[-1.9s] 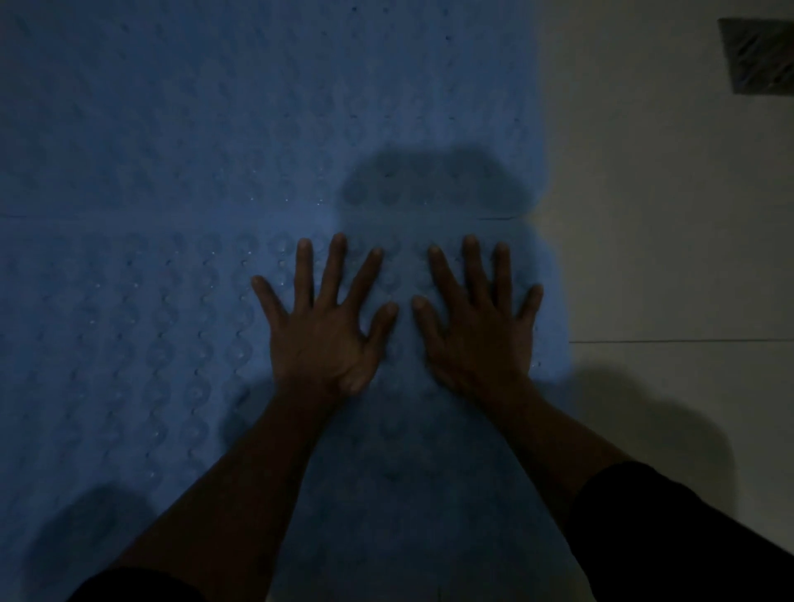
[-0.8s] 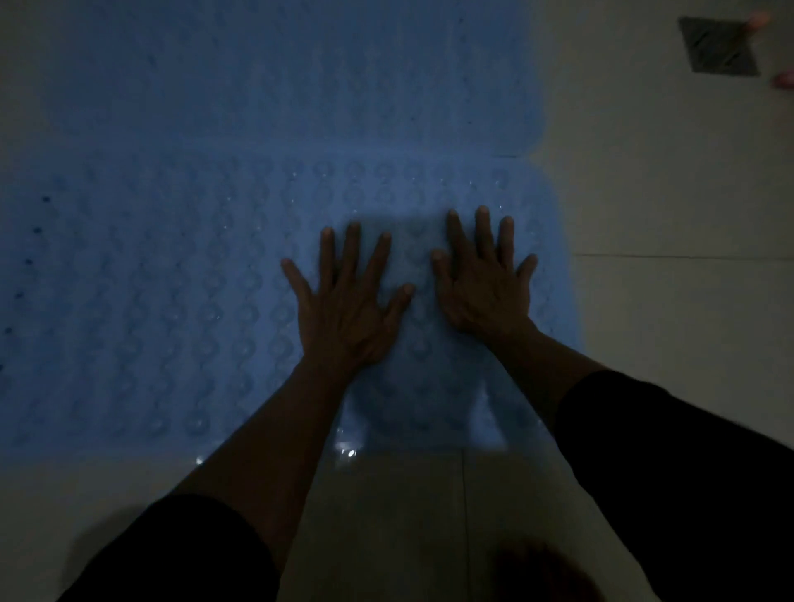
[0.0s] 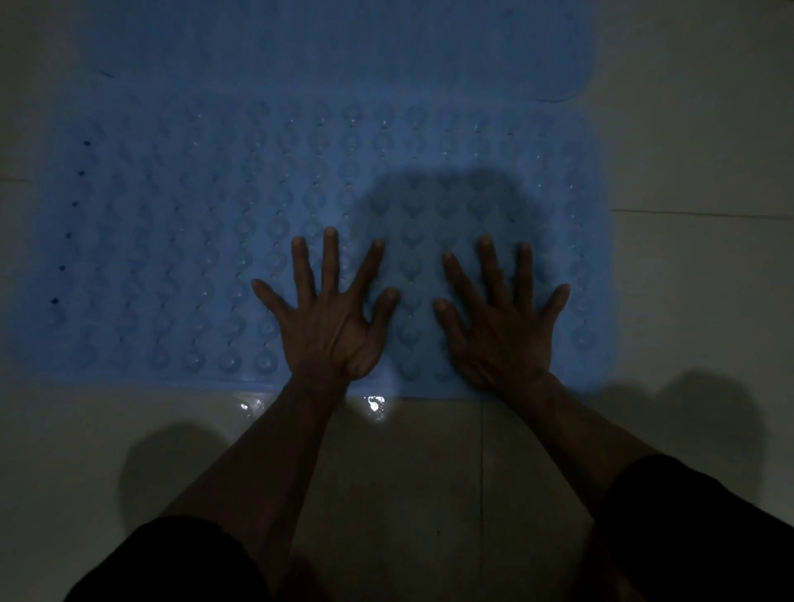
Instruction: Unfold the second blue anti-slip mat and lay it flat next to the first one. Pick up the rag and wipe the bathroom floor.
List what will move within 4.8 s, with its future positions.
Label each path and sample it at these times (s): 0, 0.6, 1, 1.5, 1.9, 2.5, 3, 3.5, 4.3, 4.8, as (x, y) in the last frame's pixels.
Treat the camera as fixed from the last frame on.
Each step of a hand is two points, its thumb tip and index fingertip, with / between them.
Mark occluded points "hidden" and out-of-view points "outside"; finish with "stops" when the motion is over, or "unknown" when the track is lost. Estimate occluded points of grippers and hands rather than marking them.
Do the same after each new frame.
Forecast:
left hand: (392, 292)/(370, 240) (390, 289)/(375, 241) (392, 232)/(369, 185) (409, 170)/(373, 114) unknown
right hand: (443, 308)/(457, 254) (443, 302)/(454, 252) (429, 233)/(446, 183) (498, 218)/(516, 146) unknown

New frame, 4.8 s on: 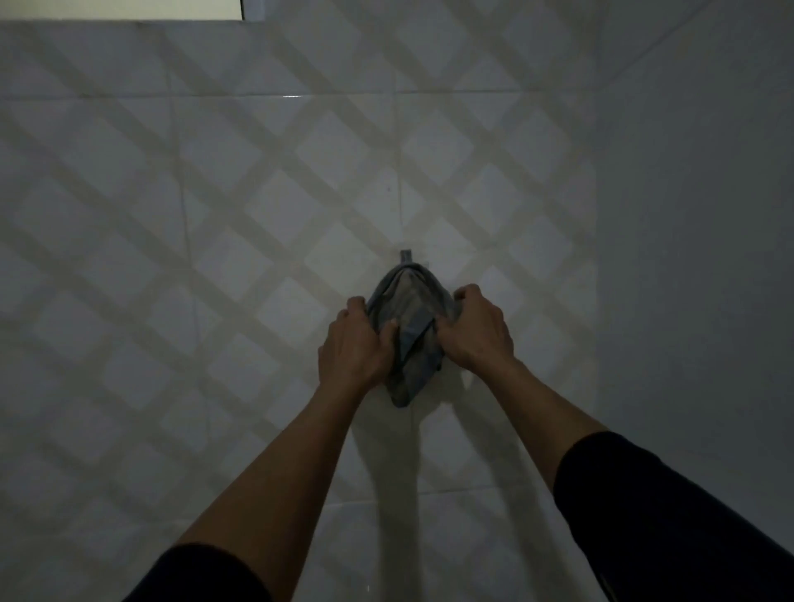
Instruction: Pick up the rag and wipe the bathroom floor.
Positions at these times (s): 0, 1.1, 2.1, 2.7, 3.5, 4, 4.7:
striped gray rag: (411, 330) (360, 429) hidden outside outside outside outside
left hand: (396, 317)/(367, 308) (323, 361)/(299, 395) outside outside outside outside outside
right hand: (436, 314)/(455, 297) (379, 357)/(410, 366) unknown

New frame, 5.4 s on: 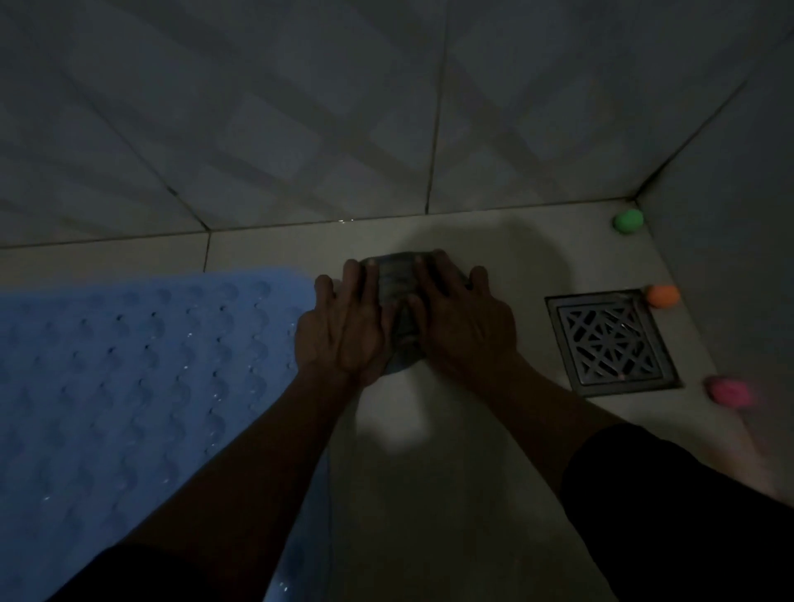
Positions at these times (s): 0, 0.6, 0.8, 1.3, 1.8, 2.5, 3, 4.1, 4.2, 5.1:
striped gray rag: (401, 310) (410, 418) (412, 462) outside outside outside outside outside outside outside
left hand: (401, 312)/(367, 262) (416, 435)/(373, 362) (412, 478)/(373, 413) outside/(359, 573) outside outside outside outside outside outside
right hand: (412, 295)/(422, 255) (422, 412)/(436, 363) (432, 462)/(444, 413) outside/(443, 555) outside outside outside outside outside outside

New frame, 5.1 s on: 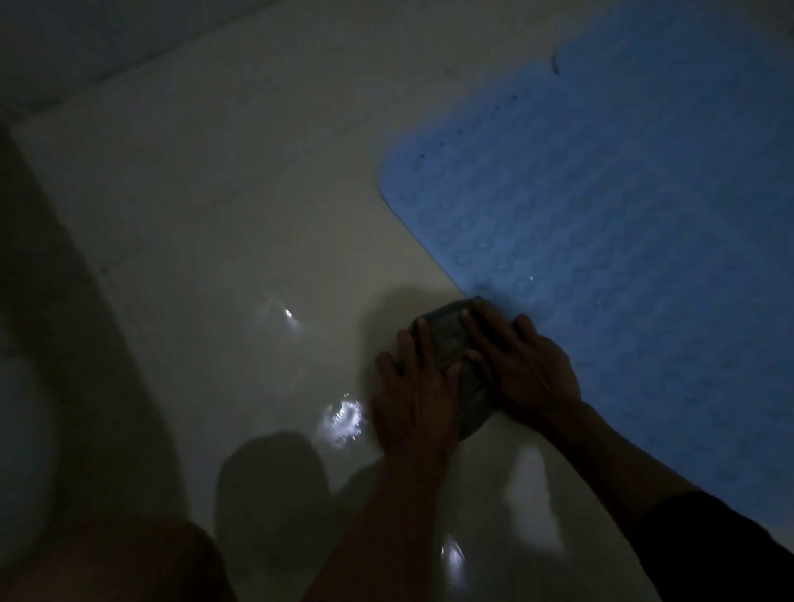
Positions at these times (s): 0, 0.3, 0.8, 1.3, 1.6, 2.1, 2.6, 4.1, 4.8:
striped gray rag: (459, 362) (423, 315) (364, 239) (337, 154) (374, 109) (443, 69) (467, 59) outside outside
left hand: (453, 370)/(414, 334) (414, 308)/(383, 270) (360, 223)/(325, 194) (333, 138)/(309, 103) (369, 94)/(363, 54) (447, 40)/(443, 21) (469, 34)/(470, 9) outside outside
right hand: (472, 349)/(471, 313) (436, 299)/(436, 263) (378, 224)/(381, 195) (357, 158)/(356, 125) (396, 122)/(405, 95) (455, 90)/(477, 77) (456, 94)/(488, 71) (610, 4)/(616, 9) outside

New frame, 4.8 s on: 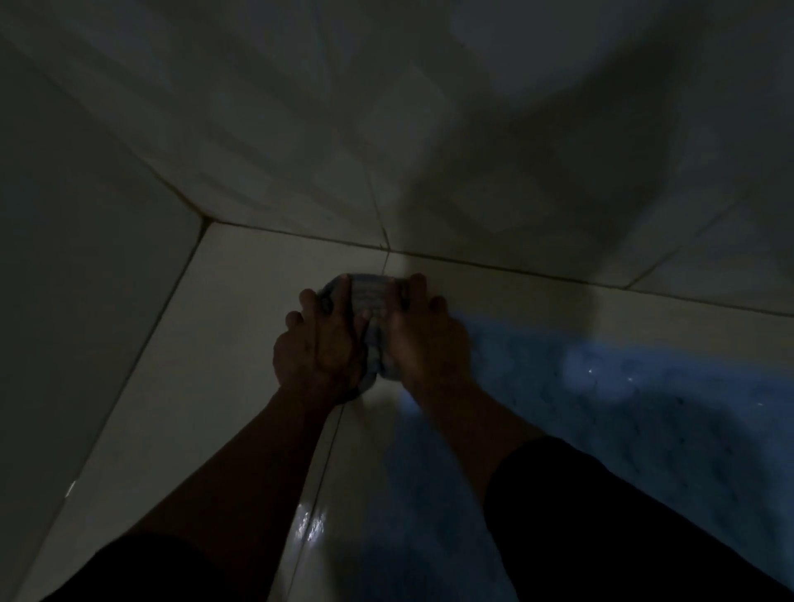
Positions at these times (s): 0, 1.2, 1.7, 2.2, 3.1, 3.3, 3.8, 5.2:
striped gray rag: (371, 329) (529, 324) (681, 351) outside outside outside outside (782, 304)
left hand: (374, 329)/(339, 272) (513, 306)/(482, 263) (680, 330)/(619, 292) outside/(768, 320) outside outside outside (736, 246)/(650, 244)
right hand: (391, 360)/(405, 309) (544, 311)/(546, 277) (697, 335)/(698, 300) outside outside outside outside outside

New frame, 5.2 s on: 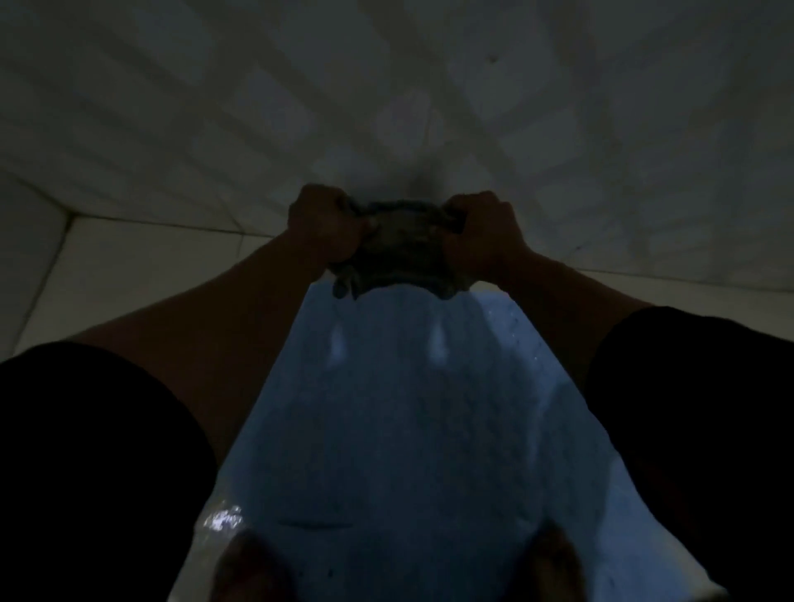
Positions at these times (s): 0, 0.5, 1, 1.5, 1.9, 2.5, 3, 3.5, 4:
striped gray rag: (402, 246) outside hidden hidden hidden hidden hidden hidden hidden
right hand: (431, 225)/(436, 224) outside unknown

